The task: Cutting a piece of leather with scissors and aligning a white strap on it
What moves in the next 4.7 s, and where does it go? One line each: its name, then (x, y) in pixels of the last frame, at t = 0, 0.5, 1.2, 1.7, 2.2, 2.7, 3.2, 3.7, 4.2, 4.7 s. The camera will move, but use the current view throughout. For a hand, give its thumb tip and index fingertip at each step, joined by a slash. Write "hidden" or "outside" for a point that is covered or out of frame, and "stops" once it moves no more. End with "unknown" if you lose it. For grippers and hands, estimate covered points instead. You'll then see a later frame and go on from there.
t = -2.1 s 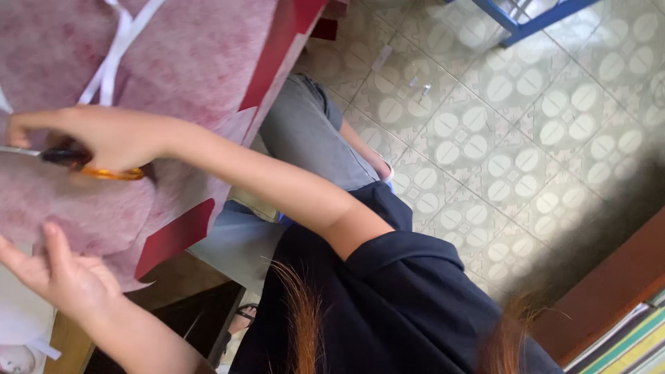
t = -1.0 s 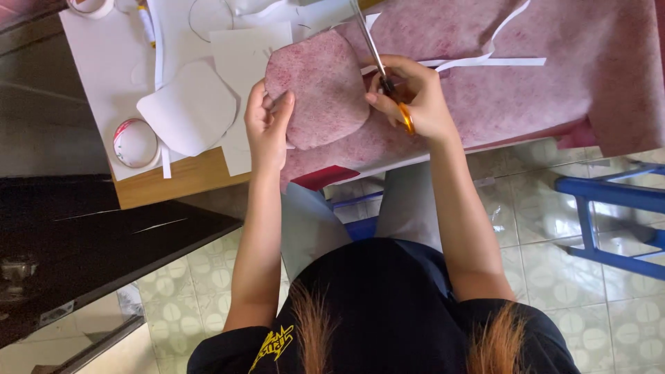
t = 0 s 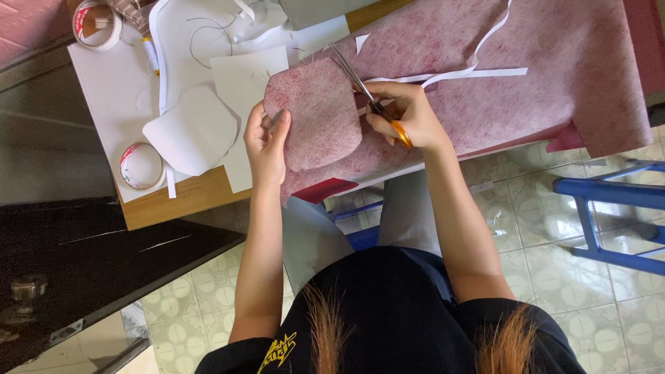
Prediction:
orange-handled scissors: (374, 104) (374, 104) (371, 104) (407, 70) (445, 32) (446, 31) (453, 27) stops
small rounded pink leather piece: (313, 114) (314, 115) (314, 116) (311, 113) (308, 111) (301, 109) (366, 195) (390, 209) (412, 203) (418, 206)
large pink leather sheet: (488, 96) (488, 96) (488, 96) (488, 96) (488, 96) (488, 96) (488, 96) (488, 96) (488, 96) (442, 100)
left hand: (287, 112)/(277, 97) (288, 110)/(278, 96) (285, 113)/(276, 98) (282, 113)/(279, 105) (278, 113)/(273, 97) (272, 110)/(268, 95) (337, 192)/(330, 179) (328, 221)/(329, 209) (333, 208)/(327, 193) (367, 200)/(360, 181)
right hand: (365, 121)/(358, 90) (368, 123)/(358, 89) (367, 122)/(358, 87) (394, 102)/(403, 48) (472, 46)/(441, 22) (478, 49)/outside (388, 227)/(394, 186) (409, 210)/(418, 217) (431, 206)/(432, 207) (440, 208)/(440, 207)

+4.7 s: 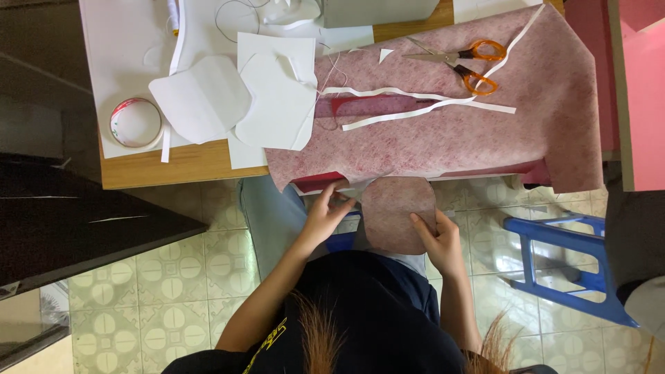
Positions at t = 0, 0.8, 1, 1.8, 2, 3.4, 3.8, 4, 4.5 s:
small rounded pink leather piece: (399, 215) (407, 212) (411, 211) (394, 196) (393, 195) stops
large pink leather sheet: (442, 119) (441, 121) (444, 120) (452, 118) (453, 117) (456, 123) (453, 122) (450, 123) (445, 122)
left hand: (353, 202)/(348, 184) (355, 201)/(358, 200) (352, 205)/(357, 201) (360, 211)/(355, 192) (362, 211)/(356, 192) (359, 208)/(353, 193) (361, 206)/(357, 193) (368, 212)/(363, 195) (365, 213)/(361, 199)
right hand: (419, 220)/(418, 219) (427, 218)/(427, 214) (429, 216)/(431, 209) (403, 199)/(428, 173) (405, 199)/(432, 176) (411, 216)/(413, 218) (411, 216)/(414, 220) (409, 216)/(412, 217) (511, 167)/(529, 156)

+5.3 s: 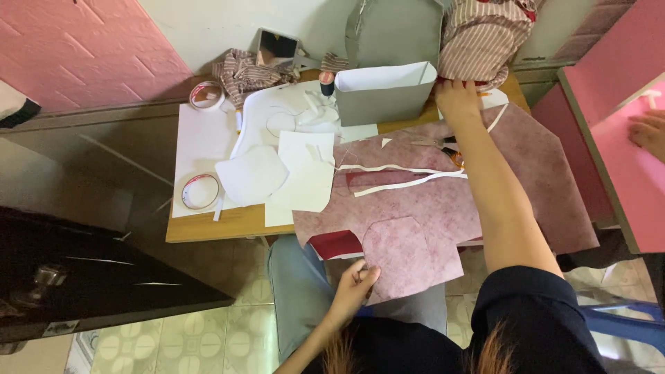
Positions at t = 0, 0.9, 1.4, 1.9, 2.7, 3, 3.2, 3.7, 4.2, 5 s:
small rounded pink leather piece: (396, 257) (378, 270) (280, 204) (295, 176) stops
shorter white strap: (407, 169) (410, 174) (403, 179) (420, 149) (339, 190) (340, 223) (330, 235) (334, 233) (316, 236) (309, 233)
longer white strap: (442, 175) (442, 179) (441, 183) (436, 161) (368, 216) (368, 249) (372, 274) (404, 215) (384, 195) (338, 197)
left hand: (378, 269)/(369, 279) (355, 283)/(358, 280) (259, 219)/(258, 210) (275, 178)/(255, 155) (320, 167)/(337, 153) (277, 172)/(300, 165) (260, 175)/(281, 173) (314, 181)/(327, 187) (316, 184)/(322, 172) (314, 181)/(326, 171)
right hand: (443, 95)/(444, 91) (437, 193)/(435, 172) (438, 188)/(440, 182) (433, 163)/(433, 152) (376, 219)/(369, 214) (377, 255)/(370, 252) (384, 283)/(375, 281) (421, 251)/(423, 240) (378, 206)/(372, 203) (348, 201)/(356, 210)

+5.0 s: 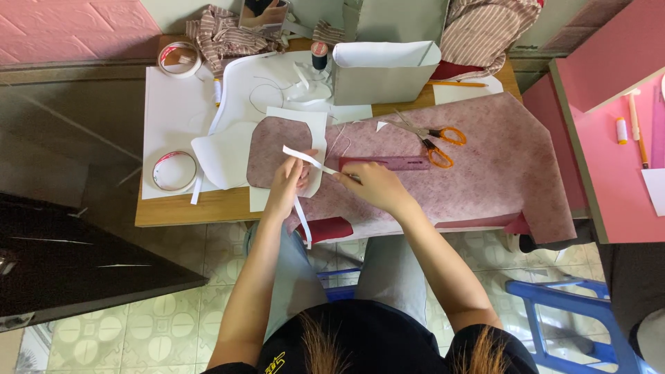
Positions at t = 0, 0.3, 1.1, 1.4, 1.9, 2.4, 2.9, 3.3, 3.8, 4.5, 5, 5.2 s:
shorter white strap: (299, 210) (299, 212) (298, 214) (298, 214) (298, 218) (292, 217) (298, 219) (298, 223) (302, 236) (310, 264) (312, 201) (314, 201)
longer white strap: (332, 172) (332, 167) (333, 173) (340, 175) (364, 180) (376, 191) (398, 204) (428, 216) (366, 184) (366, 215) (333, 138) (334, 137)
left hand: (301, 155)/(312, 145) (295, 158)/(308, 151) (298, 158)/(311, 159) (305, 159)/(310, 165) (291, 155)/(293, 159) (284, 155)/(287, 160) (299, 160)/(303, 167) (305, 164)/(306, 168) (324, 212)/(319, 216) (341, 218)/(340, 220) (333, 136)/(331, 133) (333, 138)/(333, 134)
right hand: (337, 177)/(344, 187) (337, 177)/(343, 185) (343, 181)/(347, 188) (356, 183)/(357, 188) (431, 199)/(423, 204) (476, 224)/(471, 213) (517, 247)/(511, 248) (578, 273)/(577, 273) (382, 210)/(395, 173) (354, 214)/(357, 207) (333, 140)/(331, 139) (336, 140)/(336, 136)

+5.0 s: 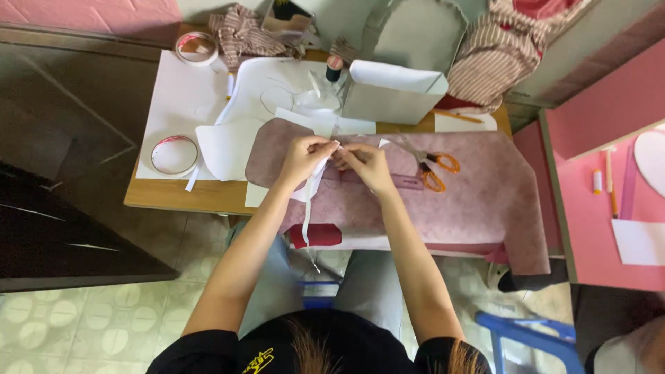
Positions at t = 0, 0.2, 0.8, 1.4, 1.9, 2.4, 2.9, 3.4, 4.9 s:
longer white strap: (339, 148) (339, 147) (340, 146) (352, 177) (365, 176) (373, 195) (373, 196) (375, 195) (379, 192)
right hand: (338, 150)/(336, 148) (341, 150)/(342, 146) (343, 152)/(343, 150) (359, 184)/(353, 175) (343, 143)/(343, 140) (345, 150)/(344, 147) (344, 152)/(344, 150) (345, 150)/(345, 147) (350, 145)/(348, 142)

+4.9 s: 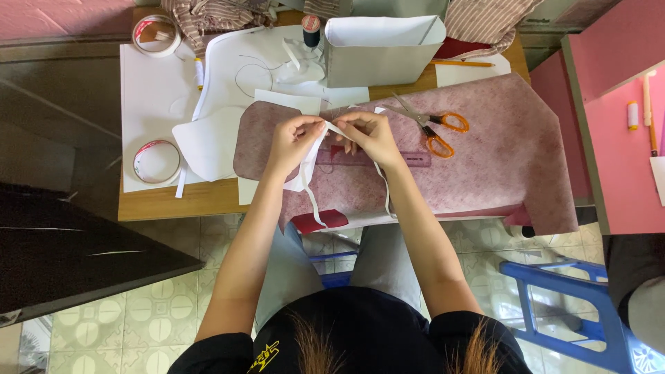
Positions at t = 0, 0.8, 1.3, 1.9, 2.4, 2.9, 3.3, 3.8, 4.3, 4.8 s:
longer white strap: (378, 171) (408, 149) (422, 151) (414, 144) (395, 137) (392, 113) stops
left hand: (325, 123)/(323, 118) (318, 119)/(316, 114) (318, 119)/(315, 113) (313, 115)/(312, 110) (319, 119)/(317, 115) (322, 124)/(321, 118) (325, 128)/(325, 122) (322, 126)/(325, 121) (324, 128)/(323, 121) (325, 131)/(323, 122)
right hand: (339, 125)/(337, 121) (435, 160)/(428, 165) (490, 173)/(487, 189) (518, 178)/(513, 184) (398, 160)/(398, 150) (331, 125)/(329, 127) (331, 128)/(332, 130) (330, 125)/(331, 131) (328, 129)/(331, 130) (332, 127)/(328, 121)

